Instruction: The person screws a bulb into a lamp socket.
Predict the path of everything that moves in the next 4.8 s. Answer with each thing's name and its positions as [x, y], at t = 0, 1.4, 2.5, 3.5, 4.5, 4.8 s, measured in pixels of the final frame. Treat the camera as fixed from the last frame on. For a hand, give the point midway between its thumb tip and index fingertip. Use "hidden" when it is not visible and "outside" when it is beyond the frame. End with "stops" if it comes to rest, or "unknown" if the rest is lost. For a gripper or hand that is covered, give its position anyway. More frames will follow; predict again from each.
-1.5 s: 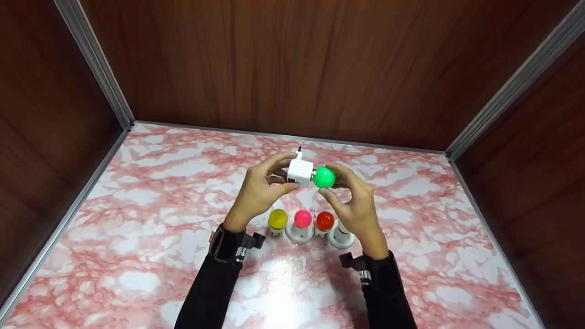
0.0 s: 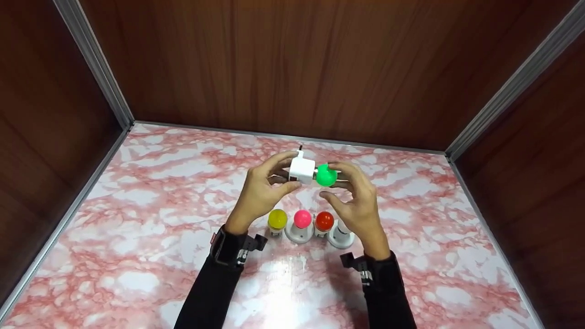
green light bulb: [325, 175] [326, 176] [330, 176] [336, 177] [336, 179] [336, 182]
white plug-in lamp socket: [302, 169] [304, 169] [305, 174] [310, 173] [313, 175] [313, 177]
left hand: [304, 166] [305, 165] [310, 170] [312, 172] stops

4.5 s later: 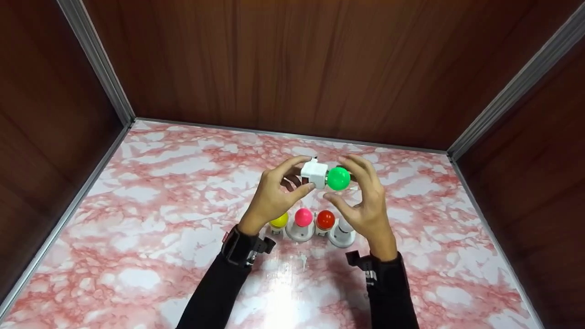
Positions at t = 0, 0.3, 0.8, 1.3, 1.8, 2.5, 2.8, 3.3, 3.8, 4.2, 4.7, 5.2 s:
green light bulb: [338, 178] [338, 181] [340, 180] [339, 181] [338, 180] [338, 178] [338, 176] [333, 179] [324, 181] [322, 178] [315, 177] [273, 196]
white plug-in lamp socket: [314, 174] [315, 175] [317, 176] [316, 174] [315, 174] [314, 173] [313, 173] [312, 180] [308, 185] [307, 186] [306, 192] [265, 207]
left hand: [317, 170] [318, 171] [319, 171] [318, 170] [318, 171] [318, 170] [319, 171] [321, 177] [320, 183] [320, 182] [310, 183] [270, 201]
right hand: [336, 173] [338, 181] [340, 181] [340, 180] [339, 179] [339, 175] [343, 174] [337, 176] [329, 178] [327, 176] [325, 173] [282, 194]

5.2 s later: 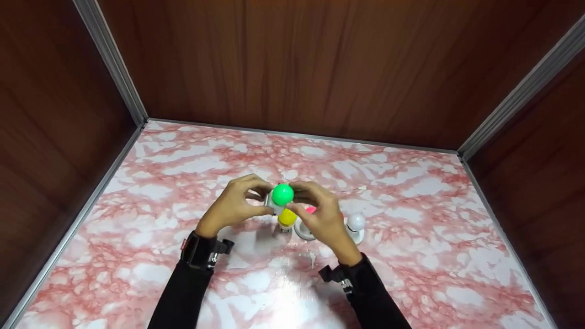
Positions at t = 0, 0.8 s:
green light bulb: [282, 194] [264, 209]
white plug-in lamp socket: [274, 205] [264, 221]
left hand: [280, 199] [268, 216]
right hand: [291, 192] [272, 206]

